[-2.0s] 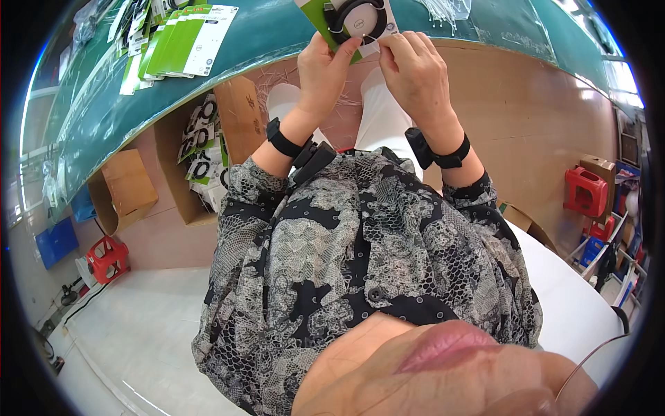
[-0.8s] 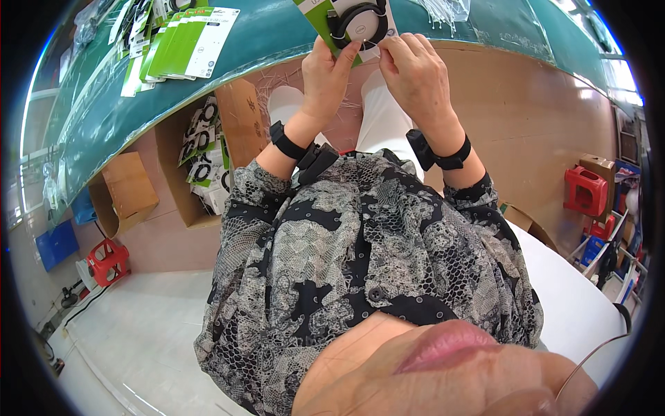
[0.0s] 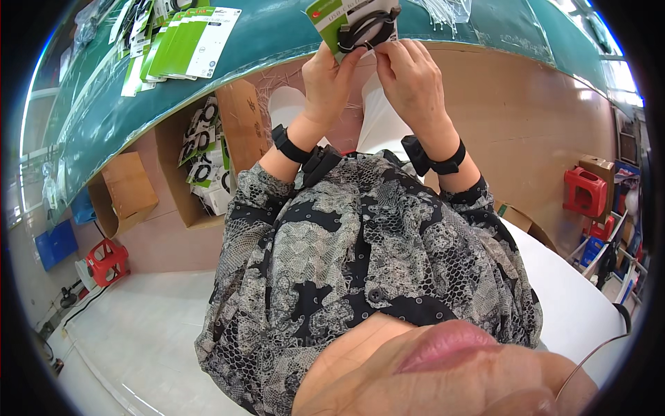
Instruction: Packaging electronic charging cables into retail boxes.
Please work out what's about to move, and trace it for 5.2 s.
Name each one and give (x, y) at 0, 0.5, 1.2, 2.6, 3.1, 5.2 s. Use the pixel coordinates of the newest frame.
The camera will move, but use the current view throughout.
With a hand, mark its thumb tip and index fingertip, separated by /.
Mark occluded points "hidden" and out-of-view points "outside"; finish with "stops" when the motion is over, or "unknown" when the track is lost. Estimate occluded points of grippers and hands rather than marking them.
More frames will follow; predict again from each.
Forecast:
green and white card with attached black cable: (355, 23) (424, 100) (422, 96) (422, 94) (418, 77) (417, 59)
left hand: (361, 51)/(350, 39) (373, 70)/(375, 57) (370, 70)/(368, 51) (372, 72)/(367, 53) (369, 69)/(363, 52) (357, 71)/(356, 51)
right hand: (382, 55)/(385, 53) (397, 105)/(401, 91) (389, 112)/(392, 97) (376, 98)/(383, 79) (376, 79)/(386, 68) (389, 71)/(388, 58)

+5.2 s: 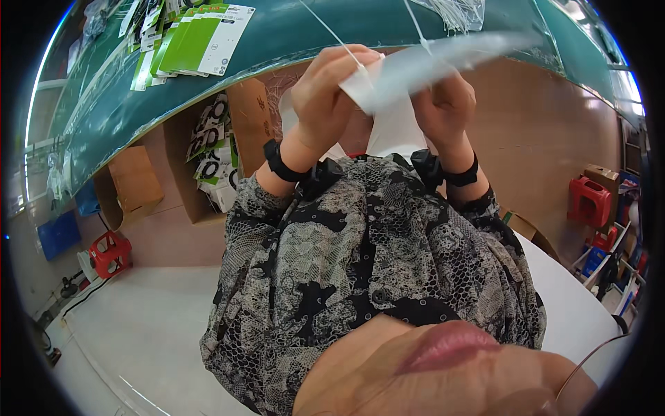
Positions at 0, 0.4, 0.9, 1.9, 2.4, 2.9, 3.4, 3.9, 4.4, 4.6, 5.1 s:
green and white card with attached black cable: (431, 64) (355, 23) (353, 24) (367, 22) (370, 33) (367, 33) (373, 37) (374, 35) (427, 166) (427, 161) (366, 50)
white zip tie: hidden (376, 62) (371, 62) (371, 48) (377, 66) (371, 60) (372, 64) (379, 63) (399, 78) (400, 74) (383, 53)
left hand: (371, 74)/(370, 54) (346, 46)/(341, 30) (348, 48)/(345, 33) (363, 53)/(355, 40) (354, 53)/(360, 36) (350, 51)/(359, 36) (355, 53)/(362, 36) (359, 53)/(360, 37) (386, 119)/(398, 109) (383, 119)/(396, 105) (352, 61)/(351, 47)
right hand: (403, 75)/(403, 62) (388, 73)/(393, 63) (380, 73)/(385, 70) (384, 54)/(387, 52) (392, 49)/(390, 13) (389, 61)/(384, 36) (387, 61)/(387, 50) (390, 65)/(389, 43) (395, 74)/(390, 69) (409, 68)/(405, 61) (429, 27)/(428, 17)

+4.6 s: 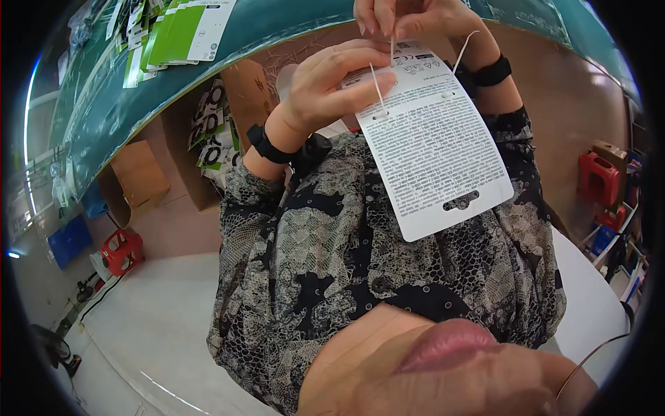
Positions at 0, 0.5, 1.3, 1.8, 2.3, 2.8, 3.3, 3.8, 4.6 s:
green and white card with attached black cable: (428, 137) (355, 24) outside outside (418, 84) (419, 92) outside outside outside
white zip tie: (393, 47) (374, 26) (351, 3) outside outside outside outside outside outside
left hand: (379, 94)/(391, 80) (341, 36)/(337, 22) (334, 3)/outside outside (361, 45)/(362, 30) (364, 47)/(362, 30) (341, 12)/(330, 0) outside outside
right hand: (401, 39)/(397, 32) outside (358, 14)/(365, 0) (374, 3)/(373, 1) (413, 41)/(402, 29) (407, 36)/(400, 20) (399, 6)/outside (364, 5)/outside outside

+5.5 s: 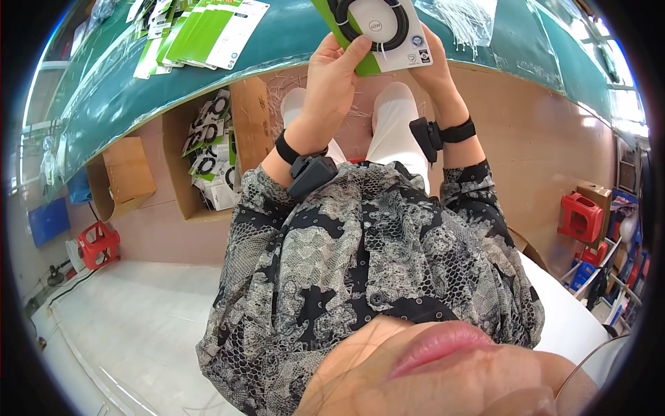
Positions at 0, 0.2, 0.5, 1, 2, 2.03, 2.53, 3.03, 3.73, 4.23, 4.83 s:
green and white card with attached black cable: (372, 23) (367, 25) (372, 30) (375, 38) (383, 60) (383, 62) (381, 64) outside outside stops
white zip tie: (382, 52) (376, 53) (383, 56) (378, 66) (378, 87) (378, 88) (371, 85) hidden hidden hidden hidden
left hand: (364, 39)/(366, 27) (363, 44)/(364, 30) (364, 49)/(366, 35) (365, 55)/(370, 46) (358, 62)/(358, 65) (358, 62)/(358, 66) (365, 62)/(359, 65) outside (267, 31)/(281, 28) (295, 62)/(301, 57) unknown
right hand: (390, 44)/(391, 16) (384, 46)/(388, 22) (388, 56)/(388, 37) (391, 59)/(390, 48) (393, 30)/(385, 21) (389, 34)/(381, 27) (380, 38)/(371, 29) (447, 26)/(448, 14) outside outside outside

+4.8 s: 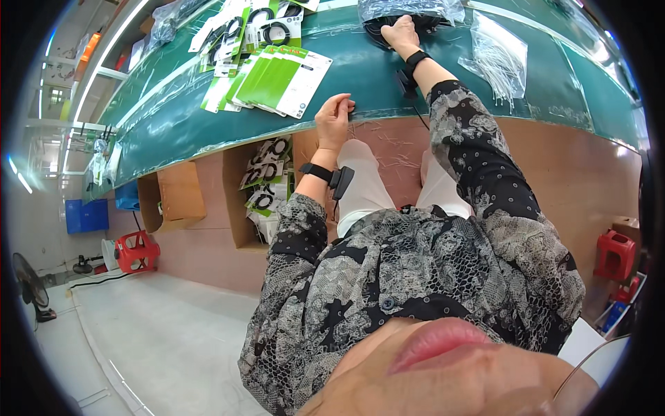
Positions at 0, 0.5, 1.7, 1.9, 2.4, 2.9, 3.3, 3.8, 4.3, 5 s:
green and white backing card: (296, 84) (296, 84) (367, 102) (364, 103) (382, 115) (386, 112) (386, 112) (385, 112) (383, 114) (387, 117)
coiled black cable: (393, 31) (402, 53) (421, 94) (422, 93) (398, 93) (390, 110) stops
bunch of coiled black cables: (400, 26) (385, 39) hidden hidden hidden hidden hidden hidden hidden hidden
right hand: (390, 29)/(405, 22) (418, 44)/(417, 38) (438, 112)/(428, 92) (437, 106)/(429, 95) (416, 104)/(411, 96) (408, 121)/(401, 115) (401, 129)/(395, 118) (403, 131)/(401, 126) (406, 124)/(404, 115) (406, 135)/(394, 128)

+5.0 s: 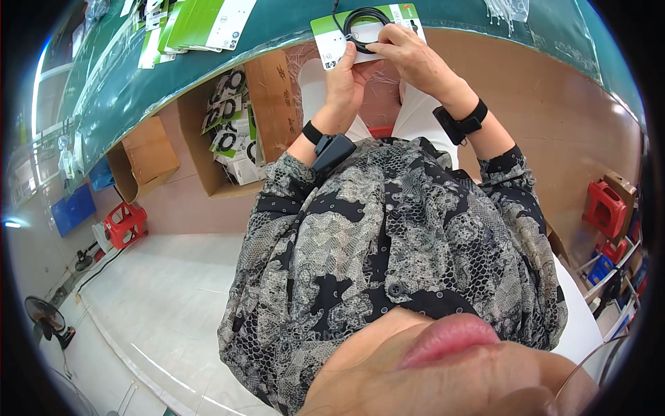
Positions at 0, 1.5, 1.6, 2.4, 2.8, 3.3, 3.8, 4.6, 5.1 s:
green and white backing card: (366, 36) (364, 34) (364, 35) (377, 37) (375, 35) (359, 29) (373, 31) (387, 29) (390, 23)
coiled black cable: (367, 29) (364, 29) (364, 30) (376, 31) (375, 30) (365, 22) (375, 20) (382, 18) (382, 13)
left hand: (348, 44)/(361, 39) (360, 40)/(357, 34) (360, 40)/(357, 34) (371, 43)/(364, 32) (372, 39)/(365, 28) (362, 34)/(362, 28) (368, 34)/(363, 24) (375, 29)/(367, 19) (374, 25)/(369, 26)
right hand: (390, 55)/(374, 46) (387, 46)/(384, 42) (387, 45)/(384, 40) (353, 12)/(344, 9) (337, 2)/outside (387, 42)/(382, 31) (390, 41)/(389, 34) outside outside

